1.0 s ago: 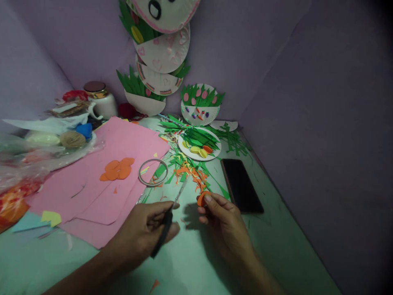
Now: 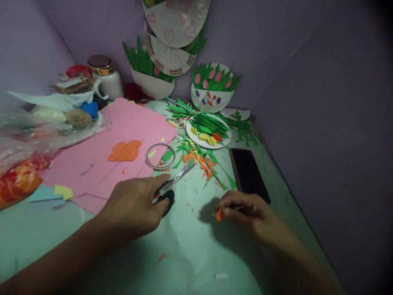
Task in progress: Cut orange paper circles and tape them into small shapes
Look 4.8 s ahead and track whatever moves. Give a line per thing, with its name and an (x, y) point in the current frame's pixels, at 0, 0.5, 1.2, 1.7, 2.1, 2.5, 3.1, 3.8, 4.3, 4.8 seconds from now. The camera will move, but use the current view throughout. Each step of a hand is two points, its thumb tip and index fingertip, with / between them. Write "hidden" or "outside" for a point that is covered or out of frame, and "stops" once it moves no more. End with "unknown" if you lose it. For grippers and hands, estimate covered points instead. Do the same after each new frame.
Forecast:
black-handled scissors: (171, 185) (166, 184) (182, 194) stops
flat orange paper oval: (219, 215) (199, 214) (206, 213) stops
orange paper cutout: (131, 151) (131, 151) (132, 149) (155, 164) (204, 183) (196, 197) (188, 200) (205, 225) (203, 236) (202, 232)
left hand: (164, 199)/(168, 190) (164, 199)/(170, 182) (129, 153)/(128, 150) (154, 163)/(155, 174) (172, 201)/(184, 183) (185, 192)/(187, 192) (191, 202)/(186, 199) (195, 240)/(204, 238) (185, 243)/(192, 249) (195, 232)/(193, 245)
right hand: (217, 215)/(215, 219) (201, 213)/(194, 212) (206, 207)/(200, 201) (197, 190)/(194, 187) (205, 180)/(205, 185) (197, 191)/(197, 190) (189, 200)/(190, 198) (209, 235)/(206, 235) (213, 248)/(206, 238) (214, 238)/(208, 235)

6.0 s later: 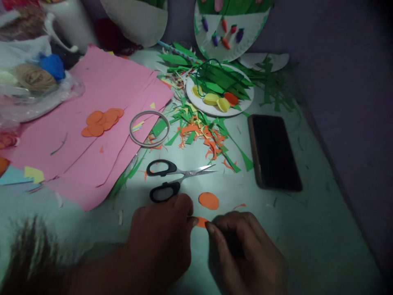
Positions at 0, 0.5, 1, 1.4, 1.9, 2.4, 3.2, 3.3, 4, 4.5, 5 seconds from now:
orange paper cutout: (201, 222) (197, 221) (198, 228) (203, 233) (197, 237) (182, 191) (193, 188) (195, 194) (194, 262) (209, 192) (224, 183)
left hand: (185, 216)/(184, 221) (186, 218)/(184, 220) (185, 223)/(192, 213) (186, 233)/(192, 237) (185, 238)/(194, 245) (184, 202)/(173, 219) (186, 205)/(185, 218) (179, 206)/(182, 220) (183, 245)/(187, 253) (176, 195)/(184, 193) (150, 189)/(173, 168)
right hand: (216, 226)/(215, 232) (213, 249)/(198, 221) (208, 236)/(209, 236) (209, 239)/(206, 230) (206, 243)/(196, 239) (208, 201)/(185, 200) (188, 203)/(190, 201) (188, 207)/(189, 202) (199, 267)/(188, 271) (202, 197)/(202, 193) (218, 186)/(220, 183)

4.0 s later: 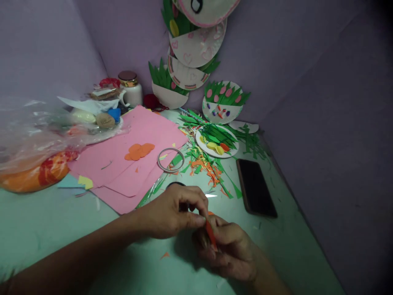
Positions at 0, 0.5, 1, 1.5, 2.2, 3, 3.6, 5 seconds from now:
black-handled scissors: (186, 190) (186, 190) (190, 194) (187, 190) (207, 213) (208, 215) (207, 214) (201, 209)
orange paper cutout: (211, 231) (216, 200) (224, 195) (234, 194) (241, 197) (239, 199) (239, 200) (233, 201)
left hand: (205, 221)/(207, 226) (194, 203)/(198, 205) (172, 201)/(187, 189) (182, 199)/(186, 193) (202, 238)/(213, 221) (190, 230)/(211, 209) (191, 228)/(210, 208) (189, 221)/(205, 201)
right hand: (215, 229)/(205, 245) (213, 201)/(211, 203) (222, 194)/(221, 197) (232, 194)/(231, 193) (235, 197)/(234, 197) (233, 199)/(235, 201) (232, 199)/(235, 203) (227, 201)/(230, 206)

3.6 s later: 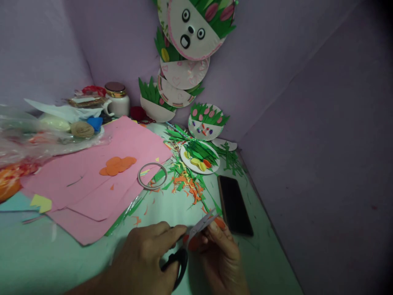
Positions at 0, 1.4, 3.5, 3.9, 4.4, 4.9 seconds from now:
black-handled scissors: (186, 239) (180, 234) (176, 233) stops
orange paper cutout: (217, 223) (212, 223) (204, 224) (200, 226) stops
left hand: (168, 258)/(190, 231) (166, 249)/(185, 224) (160, 243)/(171, 241) (155, 250)/(168, 249) (156, 246)/(172, 250) (155, 247)/(170, 252)
right hand: (211, 222)/(214, 226) (206, 225)/(209, 230) (203, 222)/(199, 230) (201, 228)/(196, 230) (198, 230)/(195, 236) (202, 227)/(196, 233)

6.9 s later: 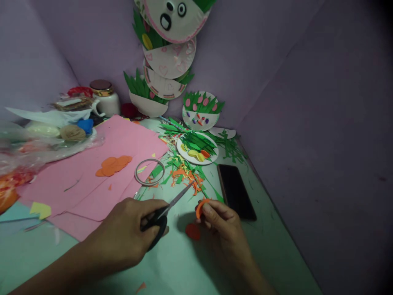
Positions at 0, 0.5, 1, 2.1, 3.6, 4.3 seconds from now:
black-handled scissors: (172, 225) (174, 224) (174, 224) (172, 194) (165, 200) (165, 200)
orange paper cutout: (201, 208) (198, 212) (198, 212) (197, 209) (192, 257) (192, 257)
thin tape roll: (149, 172) (149, 172) (149, 172) (149, 172) (167, 174) (167, 178)
right hand: (203, 205)/(199, 211) (200, 211)/(196, 217) (200, 211)/(197, 215) (204, 206)/(205, 206) (172, 189)/(181, 187) (179, 186)/(176, 188)

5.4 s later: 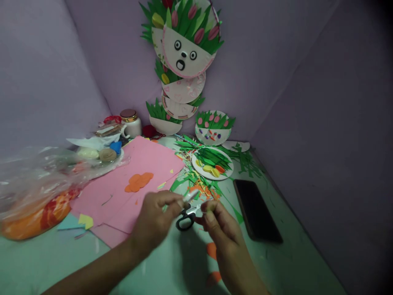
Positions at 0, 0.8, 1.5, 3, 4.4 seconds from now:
orange paper cutout: (214, 278) (214, 278) (214, 278) (214, 278) (215, 294)
thin tape roll: (183, 199) (162, 176) stops
small strip of tape: (203, 208) (224, 281) (222, 279) (221, 292) hidden
left hand: (179, 198)/(181, 216) (220, 288)/outside (212, 289)/outside outside (201, 272)/(202, 280)
right hand: (209, 209)/(205, 219) (229, 273)/(238, 289) (233, 276)/(226, 271) outside/(229, 285) outside/(217, 284)

